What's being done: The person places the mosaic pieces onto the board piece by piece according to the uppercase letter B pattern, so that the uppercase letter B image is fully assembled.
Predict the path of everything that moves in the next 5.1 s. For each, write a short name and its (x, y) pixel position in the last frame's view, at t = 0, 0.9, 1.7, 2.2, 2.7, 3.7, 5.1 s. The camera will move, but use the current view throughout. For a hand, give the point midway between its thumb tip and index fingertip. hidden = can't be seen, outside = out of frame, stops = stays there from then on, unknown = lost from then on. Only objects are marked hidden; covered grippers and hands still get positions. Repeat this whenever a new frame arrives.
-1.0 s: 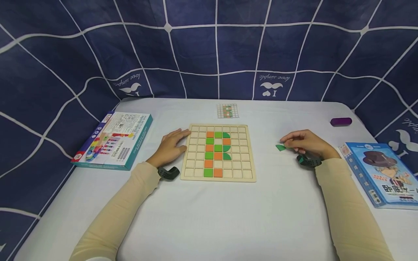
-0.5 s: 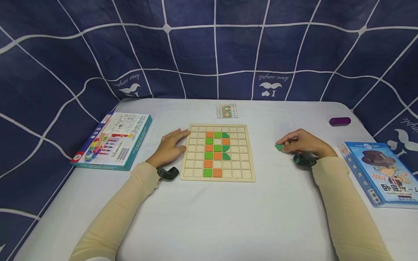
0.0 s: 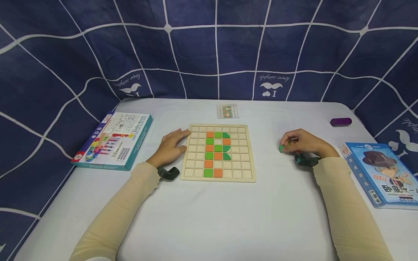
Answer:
dark green quarter-circle mosaic piece: (281, 148) (261, 145) (240, 155) (230, 167) (227, 172) stops
right hand: (283, 150) (264, 145) (242, 155) (233, 167) (229, 173) (229, 172) (288, 133)

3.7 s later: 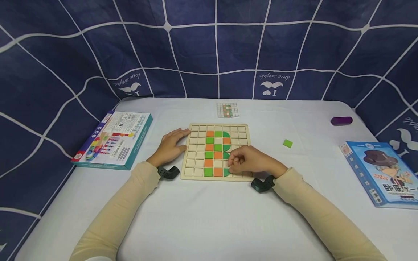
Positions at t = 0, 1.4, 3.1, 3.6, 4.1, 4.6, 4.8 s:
light green square mosaic piece: (287, 144) (287, 144) (282, 140) (276, 137) (263, 135) (249, 134) (243, 137)
right hand: (229, 171) (288, 132) (286, 142) (279, 139) (266, 137) (250, 137) (244, 140)

